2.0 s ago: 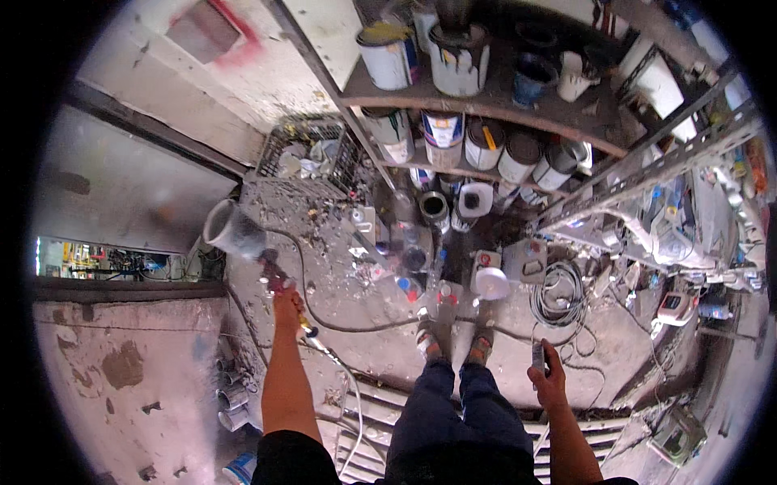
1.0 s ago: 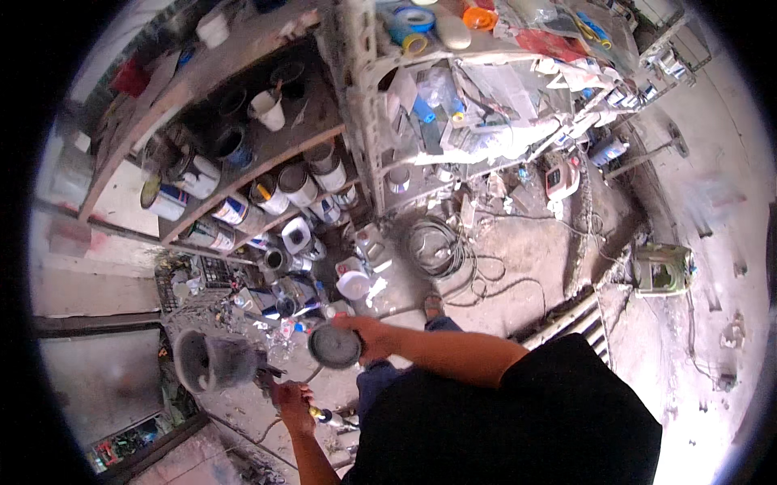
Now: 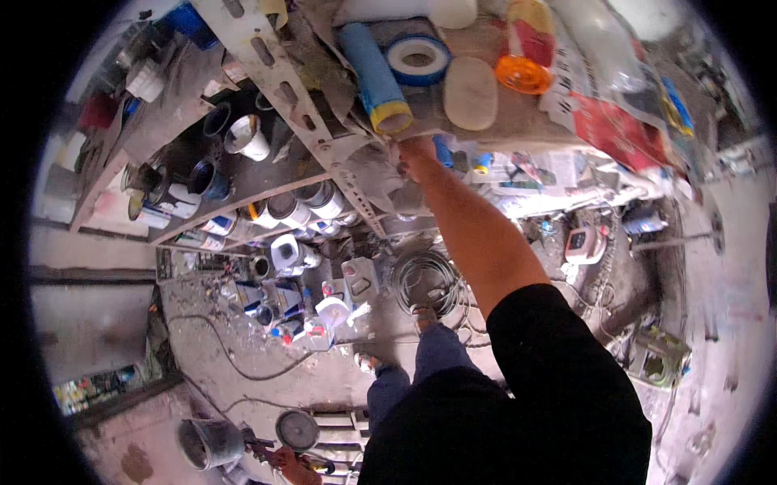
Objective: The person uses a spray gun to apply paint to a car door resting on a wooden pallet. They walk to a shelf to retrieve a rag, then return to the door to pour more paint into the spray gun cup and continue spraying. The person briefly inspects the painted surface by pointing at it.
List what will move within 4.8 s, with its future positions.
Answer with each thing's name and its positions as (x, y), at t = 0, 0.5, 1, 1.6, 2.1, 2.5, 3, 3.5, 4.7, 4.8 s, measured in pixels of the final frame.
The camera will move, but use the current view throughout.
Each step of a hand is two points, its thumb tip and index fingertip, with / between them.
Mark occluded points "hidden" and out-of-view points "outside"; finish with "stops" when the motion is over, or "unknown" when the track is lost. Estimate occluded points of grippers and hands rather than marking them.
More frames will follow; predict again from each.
paint spray gun with cup: (231, 445) (273, 454) (271, 436) (281, 428) (287, 428) (287, 425) (286, 425) (293, 424) (306, 429) (307, 430)
round gray cup lid: (296, 429) (342, 431) (342, 421) (351, 415) (355, 415) (355, 415) (353, 415) (359, 414) (366, 412) (366, 412)
small open cardboard box: (391, 152) (427, 154) (441, 161) (451, 178) (438, 181) (441, 176) (438, 171) (429, 163) (408, 166) (405, 166)
left hand: (287, 445)/(284, 447) (330, 449)/(329, 454) (328, 438)/(328, 445) (336, 432)/(333, 436) (340, 432)/(336, 435) (341, 431)/(337, 433) (340, 432)/(334, 435) (343, 431)/(340, 434) (353, 429)/(354, 436) (355, 429)/(356, 437)
right hand: (398, 138)/(404, 139) (425, 158)/(428, 153) (459, 174)/(467, 160) (487, 188)/(494, 156) (472, 194)/(483, 159) (469, 187)/(481, 157) (462, 185)/(471, 158) (457, 174)/(470, 152) (434, 168)/(431, 157) (429, 167)/(429, 157)

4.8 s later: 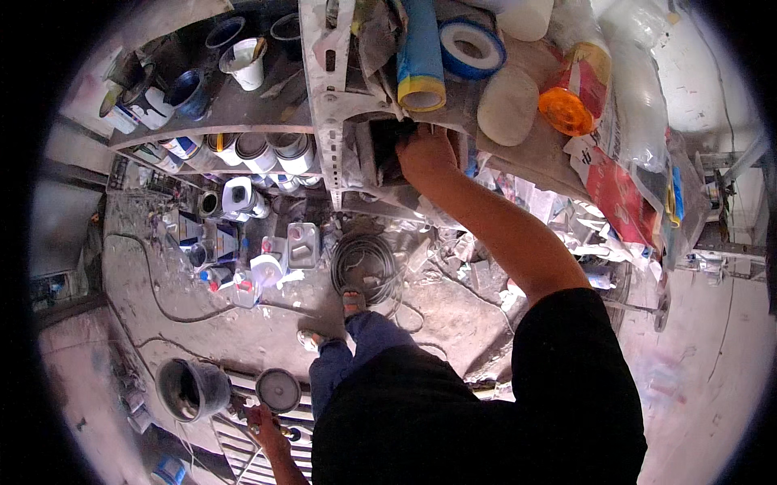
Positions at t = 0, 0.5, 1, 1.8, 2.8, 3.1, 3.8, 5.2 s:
paint spray gun with cup: (215, 395) (221, 398) (218, 391) (215, 388) (220, 390) (220, 393) (218, 387) (241, 390)
small open cardboard box: (395, 150) (398, 152) (406, 152) (406, 167) (395, 155) (405, 156) (403, 167) (401, 170)
left hand: (263, 405)/(262, 414) (265, 405)/(266, 413) (267, 403)/(267, 408) (264, 400)/(264, 408) (268, 402)/(266, 409) (268, 403)/(266, 411) (267, 401)/(268, 410) (279, 409)/(272, 410)
right hand: (411, 159)/(415, 149) (398, 159)/(397, 155) (399, 162)/(394, 157) (422, 146)/(422, 142) (441, 99)/(439, 95) (406, 131)/(403, 128) (426, 177)/(429, 174) (420, 133)/(422, 130)

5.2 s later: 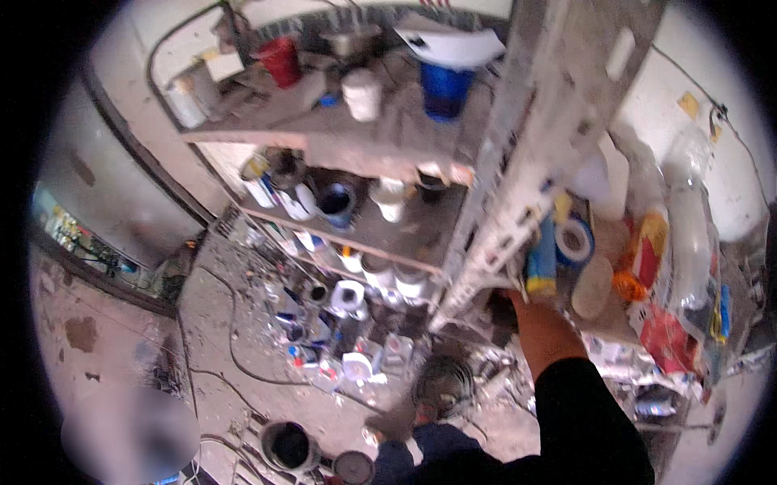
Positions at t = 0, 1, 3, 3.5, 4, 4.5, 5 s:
paint spray gun with cup: (303, 453) (289, 449) (298, 458) (263, 468) outside outside outside
round gray cup lid: (352, 468) (347, 459) (353, 469) (310, 478) outside outside (159, 470)
left hand: (334, 481)/(325, 479) (328, 468)/(323, 468) (333, 481)/(334, 484) outside outside outside (162, 482)/outside
right hand: (520, 280)/(522, 277) (534, 278)/(535, 271) (513, 328)/(516, 324) (419, 430)/(417, 421) (331, 412)/(332, 404) (252, 396)/(258, 391) (160, 454)/(169, 454)

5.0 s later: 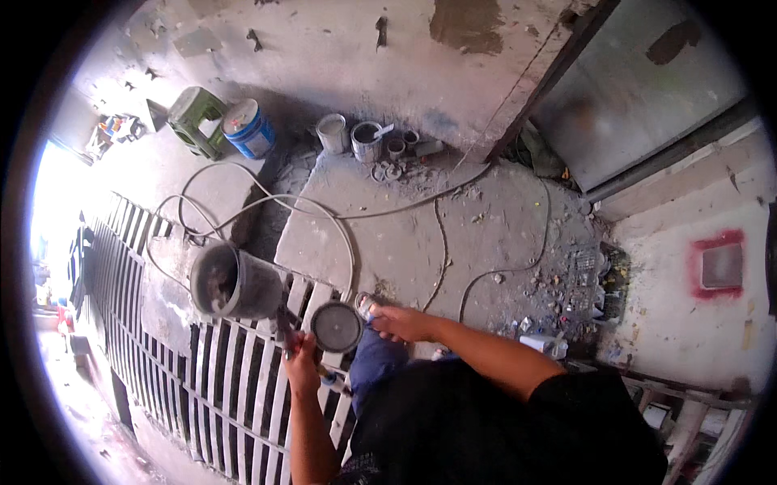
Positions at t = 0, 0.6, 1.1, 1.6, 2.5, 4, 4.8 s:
paint spray gun with cup: (259, 297) (201, 225) (181, 255) (176, 262) (195, 222) (233, 172) (269, 176)
round gray cup lid: (336, 326) (302, 197) (305, 137) (254, 142) (283, 114) (289, 151) (292, 186)
left hand: (311, 337)/(307, 344) (246, 248)/(248, 257) (215, 243)/(222, 255) (187, 252)/(195, 263) (214, 225)/(219, 233) (246, 181)/(243, 185) (277, 188)/(276, 186)
right hand: (377, 327)/(376, 325) (315, 194)/(318, 200) (313, 134)/(316, 137) (259, 136)/(263, 140) (285, 112)/(288, 116) (293, 147)/(298, 151) (296, 182)/(300, 187)

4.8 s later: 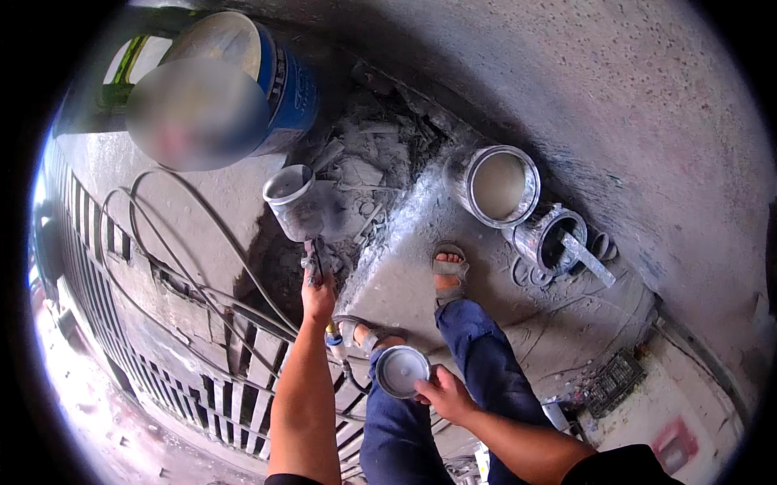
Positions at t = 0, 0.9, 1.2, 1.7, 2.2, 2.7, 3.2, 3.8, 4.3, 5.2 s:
paint spray gun with cup: (303, 226) (310, 245) (328, 277) (310, 262) (301, 271) (292, 283) (261, 330) (225, 341) (261, 354) (282, 353)
round gray cup lid: (402, 371) (407, 365) (407, 364) (407, 364) (408, 364) (415, 366) (359, 369) (283, 356) (306, 336) (317, 344)
small red spout cap: (169, 143) (169, 143) (169, 143) (169, 143) (169, 143) (169, 143) (169, 143) (169, 143) (169, 143) (210, 72)
left hand: (331, 274)/(326, 260) (331, 291)/(314, 277) (333, 311)/(323, 306) (323, 320)/(293, 295) (321, 324)/(288, 301) (321, 338)/(289, 317) (307, 385)/(300, 379) (276, 376)/(284, 380) (297, 362)/(303, 368) (309, 368)/(311, 370)
right hand: (417, 382)/(421, 382) (418, 377)/(425, 377) (418, 376)/(427, 377) (418, 377)/(426, 377) (419, 376)/(428, 378) (424, 378)/(430, 377) (374, 384)/(377, 376) (296, 364)/(305, 353) (191, 106)/(211, 92) (209, 63)/(215, 73)

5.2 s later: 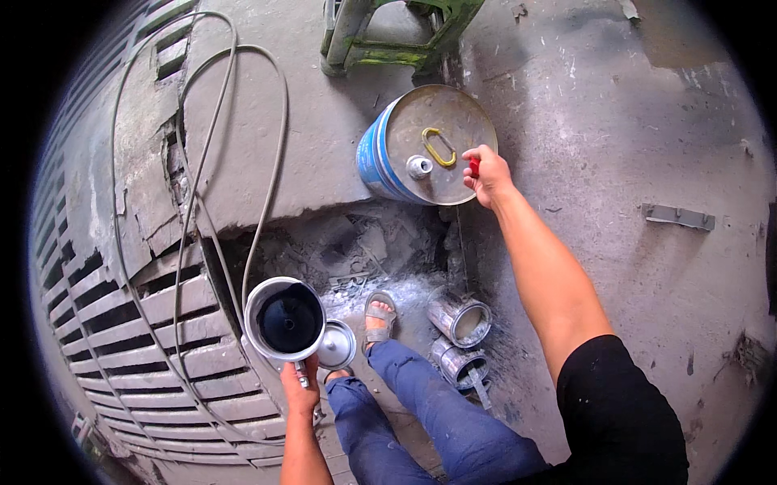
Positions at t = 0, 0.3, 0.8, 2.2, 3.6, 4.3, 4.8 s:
paint spray gun with cup: (289, 330) (289, 317) (304, 302) (304, 319) (285, 326) (267, 327) (265, 332)
round gray cup lid: (335, 344) (330, 340) (311, 339) (305, 360) (323, 333) (312, 333) (310, 339)
blue metal drum with yellow handle: (425, 144) (421, 146) (416, 163) (349, 227) (412, 139) stops
small red spout cap: (474, 167) hidden hidden hidden hidden (436, 155) (416, 162)
left hand: (313, 357)/(309, 359) (310, 351)/(303, 349) (293, 344)/(289, 342) (288, 359)/(289, 354) (296, 349)/(296, 344) (294, 348)/(292, 348) (292, 353)/(290, 358)
right hand: (470, 152)/(462, 156) (442, 159)/(441, 153) (423, 182)/(426, 178) (326, 297)/(333, 294) (441, 140)/(446, 136) (426, 150)/(438, 147) (422, 166)/(423, 159)

